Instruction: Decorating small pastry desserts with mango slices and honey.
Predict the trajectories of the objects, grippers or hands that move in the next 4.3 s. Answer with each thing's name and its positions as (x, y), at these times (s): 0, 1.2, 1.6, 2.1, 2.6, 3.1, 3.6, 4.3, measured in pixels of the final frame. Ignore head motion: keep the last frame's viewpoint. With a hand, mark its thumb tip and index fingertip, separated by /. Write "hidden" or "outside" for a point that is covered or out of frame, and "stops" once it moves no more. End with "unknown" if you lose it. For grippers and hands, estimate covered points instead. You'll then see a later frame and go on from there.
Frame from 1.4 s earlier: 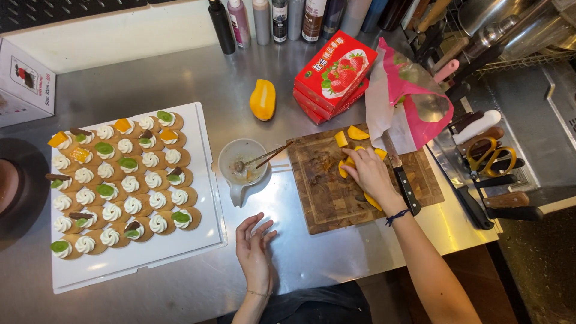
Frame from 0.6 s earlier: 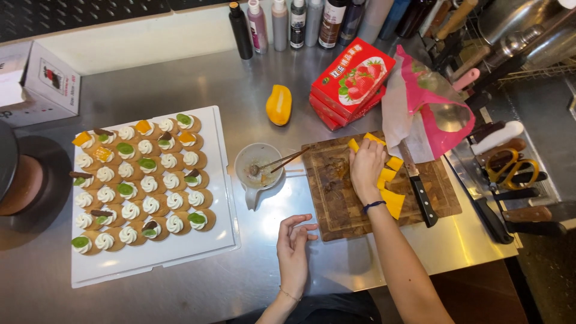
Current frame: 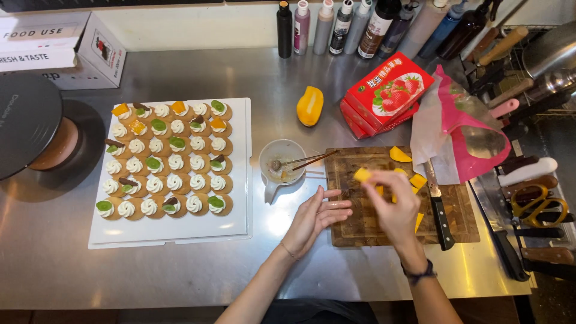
thin wooden-handled brush: (314, 161) (277, 203) (227, 215) (193, 211) (167, 223) (293, 184) stops
small mango piece: (362, 175) (218, 211) (198, 211) (159, 216) (127, 221) (102, 217) (100, 160) (144, 135)
left hand: (319, 189)/(338, 191) (194, 211)/(221, 202) (187, 217)/(199, 201) (144, 223)/(163, 206) (105, 227)/(125, 212) (88, 222)/(104, 208) (91, 166)/(82, 138) (131, 139)/(131, 133)
right hand: (366, 184)/(373, 178) (294, 198)/(284, 203) (229, 213)/(234, 214) (205, 204)/(205, 208) (175, 216)/(178, 216) (284, 185)/(298, 188) (89, 162)/(91, 150) (137, 135)/(138, 130)

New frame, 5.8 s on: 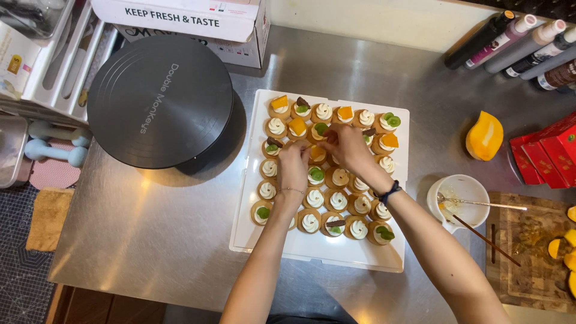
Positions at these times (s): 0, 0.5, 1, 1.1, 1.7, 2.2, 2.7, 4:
thin wooden-handled brush: (483, 238) (483, 238) (483, 238) (483, 238) (483, 238) (483, 238) (483, 238) (510, 229)
small mango piece: outside outside outside outside outside outside outside (464, 282)
left hand: (307, 150)/(307, 144) (397, 216)/(400, 197) (572, 319)/(563, 295) outside/(567, 294) outside outside outside (515, 314)/(502, 286)
right hand: (322, 147)/(327, 137) outside/(564, 299) outside outside outside outside outside (521, 225)/(512, 221)

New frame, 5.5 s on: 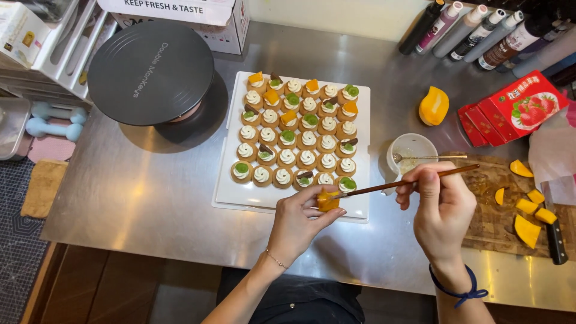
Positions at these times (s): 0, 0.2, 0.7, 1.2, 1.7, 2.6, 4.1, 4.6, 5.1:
thin wooden-handled brush: (400, 184) (421, 194) (433, 212) (480, 176) (444, 175) (444, 175) (444, 175) (444, 175) (442, 165)
small mango piece: (328, 201) (322, 200) (337, 190) (329, 193) (338, 202) (361, 124) (330, 123) stops
left hand: (341, 213)/(336, 189) (332, 213)/(329, 188) (333, 204)/(332, 182) (329, 199)/(328, 181) (333, 206)/(333, 190) (273, 175)/(270, 162) (271, 174)/(269, 164) (271, 173)/(271, 166) (298, 182)/(297, 172)
right hand: (432, 171)/(418, 176) (454, 186)/(435, 194) (480, 239)/(458, 220) (501, 185)/(479, 184) (368, 202)/(366, 178) (361, 126)/(366, 118) (331, 121)/(333, 115) (332, 123)/(331, 116) (489, 177)/(475, 167)

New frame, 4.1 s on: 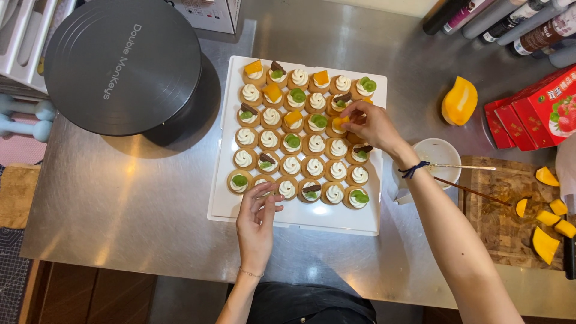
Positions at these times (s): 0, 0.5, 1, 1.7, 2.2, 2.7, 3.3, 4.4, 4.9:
thin wooden-handled brush: (468, 189) (468, 189) (468, 184) (510, 199) (510, 199) (510, 199) (534, 205) (570, 239) (571, 247)
small mango piece: (548, 218) (548, 218) (548, 218) (548, 218) (559, 221) (508, 258) (444, 214) (467, 221) (456, 222)
left hand: (273, 198)/(270, 184) (273, 198)/(273, 187) (305, 210)/(304, 196) (511, 269)/(507, 256) (542, 265)/(534, 251) (536, 257)/(543, 260) (467, 222)/(470, 207) (497, 238)/(494, 217) (479, 236)/(475, 217)
right hand: (342, 126)/(345, 118) (343, 126)/(342, 119) (530, 212)/(512, 197) outside outside outside (558, 210)/(534, 206) outside outside

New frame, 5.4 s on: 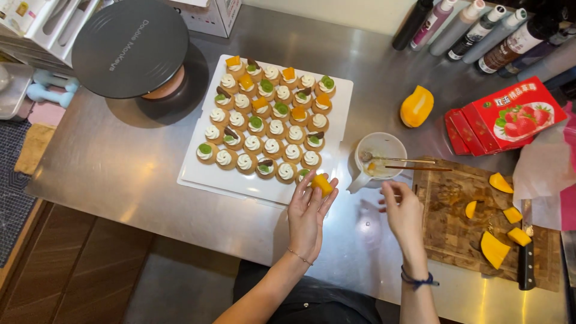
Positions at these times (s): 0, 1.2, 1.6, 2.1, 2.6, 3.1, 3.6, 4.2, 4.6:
thin wooden-handled brush: (412, 168) (412, 168) (412, 168) (412, 168) (412, 168) (412, 168) (412, 168) (420, 169) (434, 175)
small mango piece: (321, 184) (281, 121) stops
small mango piece: (512, 214) (512, 214) (512, 214) (512, 214) (512, 214) (530, 212) (555, 226) (354, 231) (332, 218)
left hand: (316, 188)/(315, 171) (270, 120)/(270, 118) (267, 123)/(266, 124) (279, 142)/(290, 142) (389, 198)/(388, 182) (439, 212)/(438, 199) (465, 228)/(472, 232) (375, 239)/(374, 223) (343, 222)/(341, 211)
right hand: (382, 185)/(380, 184) (280, 124)/(283, 118) (281, 123)/(282, 116) (473, 231)/(479, 228) (541, 247)/(534, 232) (542, 219)/(555, 211) (572, 226)/outside (445, 172)/(463, 166) (455, 173)/(443, 175)

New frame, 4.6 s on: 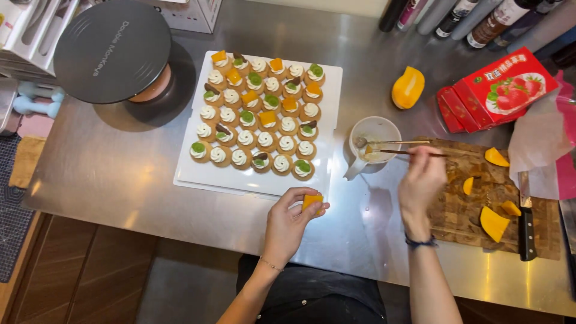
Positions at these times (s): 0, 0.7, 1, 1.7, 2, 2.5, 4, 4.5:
thin wooden-handled brush: (407, 153) (321, 181) (304, 178) (396, 168) (387, 167) (389, 162) stops
small mango piece: (312, 203) (271, 195) (245, 190) (239, 186) (234, 186) (223, 208) (219, 111) (220, 109)
left hand: (318, 204)/(317, 194) (261, 203)/(263, 184) (228, 199)/(232, 180) (221, 191)/(228, 172) (216, 189)/(218, 162) (205, 214)/(223, 184) (154, 148)/(160, 139) (208, 166)/(215, 156)
right hand: (423, 148)/(413, 151) (332, 170)/(325, 175) (313, 165)/(307, 173) (413, 176)/(395, 177) (383, 168)/(388, 172) (202, 210)/(190, 193) (207, 107)/(209, 98) (309, 189)/(323, 177)

